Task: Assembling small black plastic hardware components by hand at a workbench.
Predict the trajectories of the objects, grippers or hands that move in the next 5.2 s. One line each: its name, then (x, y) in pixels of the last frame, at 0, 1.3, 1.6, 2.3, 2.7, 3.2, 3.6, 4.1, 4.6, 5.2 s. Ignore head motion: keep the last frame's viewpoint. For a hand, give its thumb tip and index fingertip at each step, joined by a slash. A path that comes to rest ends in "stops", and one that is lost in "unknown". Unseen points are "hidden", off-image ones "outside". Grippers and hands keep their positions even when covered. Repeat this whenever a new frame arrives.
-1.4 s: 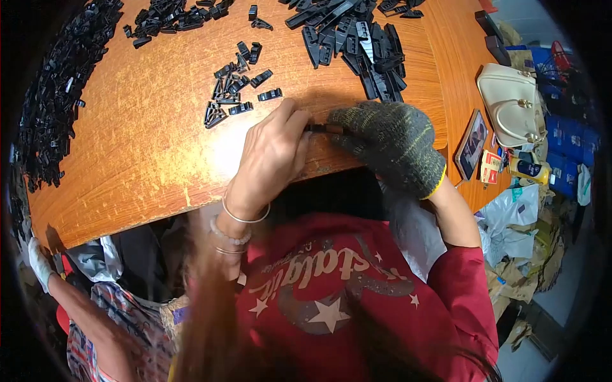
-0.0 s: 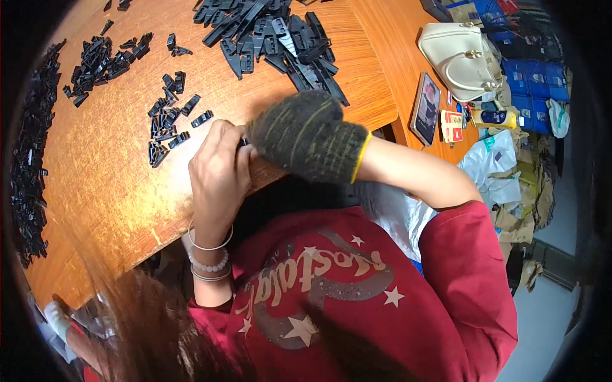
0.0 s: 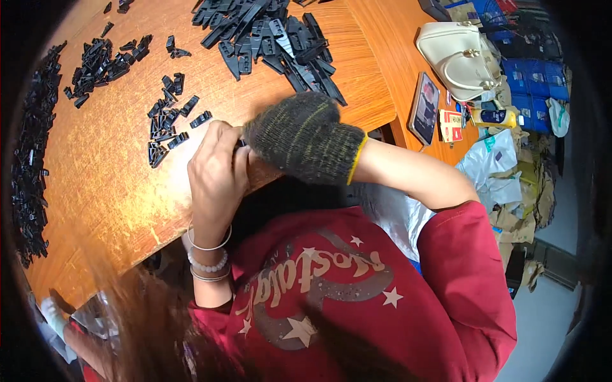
long black plastic lever: (254, 137) (471, 140) hidden hidden hidden hidden hidden hidden hidden hidden
long black plastic lever: hidden hidden hidden hidden (286, 146) (283, 138) (272, 136) (266, 140) hidden hidden
small black plastic clip: (201, 119) (201, 119) (201, 119) (201, 119) (201, 119) (225, 131) (247, 142) (246, 144) (230, 162) (271, 179)
left hand: (246, 146)/(241, 137) (250, 81)/(235, 76) (237, 22)/(236, 3) (244, 80)/(241, 64) (232, 139)/(227, 129) (236, 149)/(230, 146) (242, 152)/(233, 142) (244, 154)/(238, 139) (238, 157)/(237, 143) (251, 186)/(253, 167)
right hand: (266, 147)/(269, 136) (471, 155)/(469, 147) (454, 198)/(457, 197) (303, 160)/(297, 136) (290, 163)/(279, 137) (284, 151)/(279, 133) (275, 152)/(267, 130) (276, 150)/(256, 130) (247, 175)/(246, 151) (291, 181)/(272, 164)

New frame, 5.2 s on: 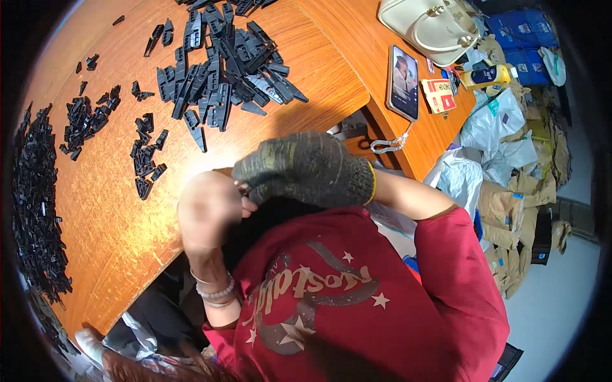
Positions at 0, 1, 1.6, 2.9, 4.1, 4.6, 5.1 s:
small black plastic clip: (162, 138) (162, 138) (162, 138) (214, 163) hidden hidden hidden
long black plastic lever: (185, 93) (185, 93) (185, 93) (185, 93) (185, 93) (185, 87) (217, 164)
left hand: (225, 201)/(226, 183) (197, 134)/(184, 144) (218, 172)/(200, 163) (219, 170)/(210, 158) (254, 162)/(243, 153) (183, 106)/(168, 106) (234, 173)/(224, 182)
right hand: (263, 189)/(240, 176) (459, 162)/(463, 157) (242, 182)/(233, 161) (248, 166)/(230, 158) (287, 149)/(275, 132) (457, 151)/(462, 147) (237, 189)/(211, 152)

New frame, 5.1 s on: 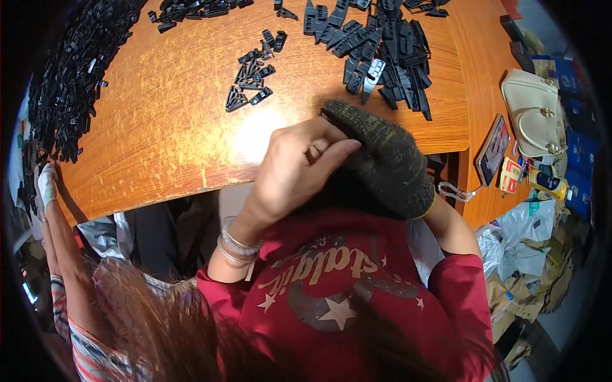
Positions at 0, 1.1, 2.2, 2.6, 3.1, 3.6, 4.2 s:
long black plastic lever: (337, 124) (336, 111) (312, 131) (359, 148) (511, 181) hidden hidden
small black plastic clip: (260, 95) (312, 110) (283, 127) (336, 147) hidden hidden hidden
long black plastic lever: (373, 78) (373, 78) (373, 78) (373, 78) (373, 78) (373, 78) (391, 96)
left hand: (345, 142)/(330, 143) (303, 115)/(303, 104) (287, 136)/(282, 126) (322, 144)/(323, 133) (357, 109)/(344, 96) (358, 93)/(348, 92) (360, 82)/(351, 80)
right hand: (337, 157)/(333, 109) (334, 123)/(339, 107) (327, 148)/(320, 125) (357, 157)/(346, 131) (504, 193)/(509, 183) (466, 194)/(471, 185) (393, 136)/(390, 104)

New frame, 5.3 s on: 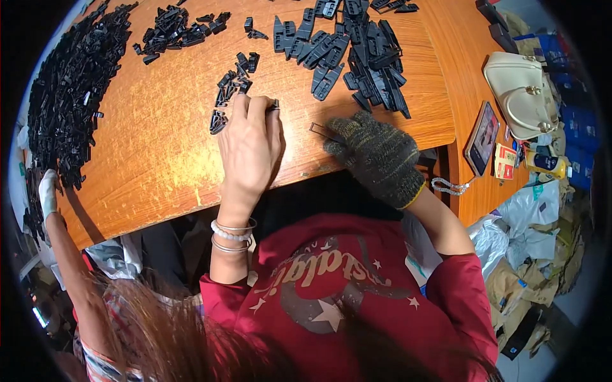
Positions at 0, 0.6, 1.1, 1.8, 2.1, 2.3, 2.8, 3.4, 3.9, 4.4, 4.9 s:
long black plastic lever: (330, 135) (328, 127) (321, 126) (311, 123) (347, 138) (355, 146) hidden hidden hidden hidden hidden
small black plastic clip: (273, 105) (302, 123) (299, 124) (295, 124) (321, 144) (340, 147) hidden hidden hidden hidden hidden
long black plastic lever: (330, 81) (330, 81) (330, 81) (330, 81) (330, 81) (330, 81) (332, 80) (322, 133) (328, 127) (319, 126) (320, 127)
small black plastic clip: hidden hidden hidden hidden hidden hidden hidden hidden (214, 125) (257, 116) (283, 122)
small black plastic clip: hidden hidden hidden hidden hidden hidden hidden hidden (222, 123) (249, 102) (272, 105)
left hand: (276, 109)/(267, 107) (294, 126)/(295, 121) (296, 125)/(300, 118) (294, 129)/(294, 119) (309, 150)/(314, 132) (331, 149)/(335, 136) (330, 97)/(319, 94) (318, 145)/(309, 151) (223, 124)/(207, 120) (264, 117)/(257, 113) (279, 126)/(285, 113)
right hand: (337, 150)/(330, 127) (338, 142)/(329, 121) (319, 155)/(313, 133) (315, 142)/(312, 126) (358, 152)/(346, 123) (361, 159)/(346, 134) (509, 225)/(517, 220) (322, 167)/(324, 111) (331, 143)/(324, 115) (326, 148)/(316, 131) (319, 151)/(317, 127)

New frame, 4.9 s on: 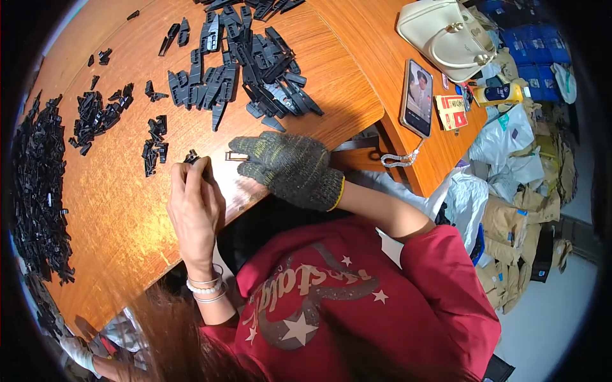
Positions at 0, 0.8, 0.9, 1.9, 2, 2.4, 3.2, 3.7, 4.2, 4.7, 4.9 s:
long black plastic lever: (242, 158) (243, 156) (242, 156) (228, 168) (226, 169) (263, 165) hidden hidden hidden hidden hidden
small black plastic clip: (206, 169) (218, 166) (218, 166) (215, 174) (212, 179) (247, 180) hidden hidden hidden hidden hidden
long black plastic lever: (218, 115) (218, 115) (218, 115) (218, 115) (218, 115) (218, 115) (213, 126) (245, 168) (244, 153) (230, 156) (231, 158)
small black plastic clip: (191, 157) (191, 157) (191, 157) (191, 157) (191, 157) (191, 157) (191, 157) (191, 157) (211, 167) (217, 162) (219, 162)
left hand: (204, 173)/(203, 161) (217, 171)/(212, 168) (217, 171)/(212, 168) (216, 176)/(207, 171) (220, 181)/(211, 176) (234, 184)/(237, 169) (219, 134)/(208, 139) (202, 164)/(191, 168) (213, 174)/(205, 170) (208, 168)/(207, 165) (209, 168)/(209, 164)
right hand: (249, 180)/(240, 159) (252, 167)/(235, 156) (251, 166)/(234, 155) (233, 176)/(228, 158) (237, 173)/(229, 155) (268, 177)/(248, 159) (448, 176)/(454, 168) (263, 174)/(241, 155) (253, 162)/(243, 143) (242, 168)/(229, 153) (246, 166)/(229, 154)

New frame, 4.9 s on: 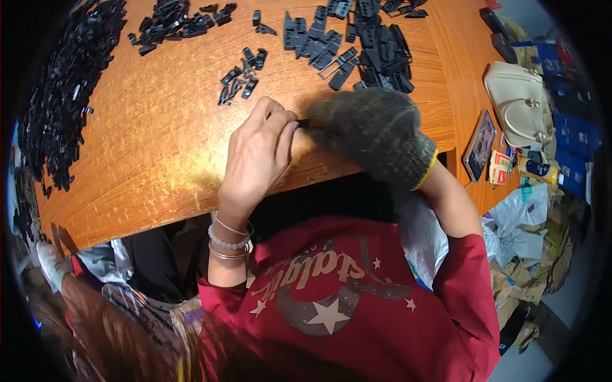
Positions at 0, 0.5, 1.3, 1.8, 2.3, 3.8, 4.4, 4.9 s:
small black plastic clip: (302, 123) (278, 141) hidden hidden hidden hidden hidden hidden
long black plastic lever: hidden (368, 106) (368, 106) (368, 106) (345, 92) (339, 132) (341, 133) (329, 135)
small black plastic clip: hidden hidden hidden hidden hidden (290, 108) (312, 133) (311, 137)
left hand: (292, 125)/(291, 121) (284, 135)/(284, 121) (327, 168)/(332, 150) (342, 122)/(337, 116) (353, 122)/(356, 114) (296, 116)/(287, 110) (304, 136)/(305, 128) (308, 141)/(310, 130)
right hand: (329, 139)/(316, 121) (290, 155)/(294, 135) (350, 188)/(340, 171) (483, 256)/(489, 252) (398, 187)/(400, 172) (335, 147)/(337, 125) (340, 153)/(334, 129) (332, 154)/(327, 135)

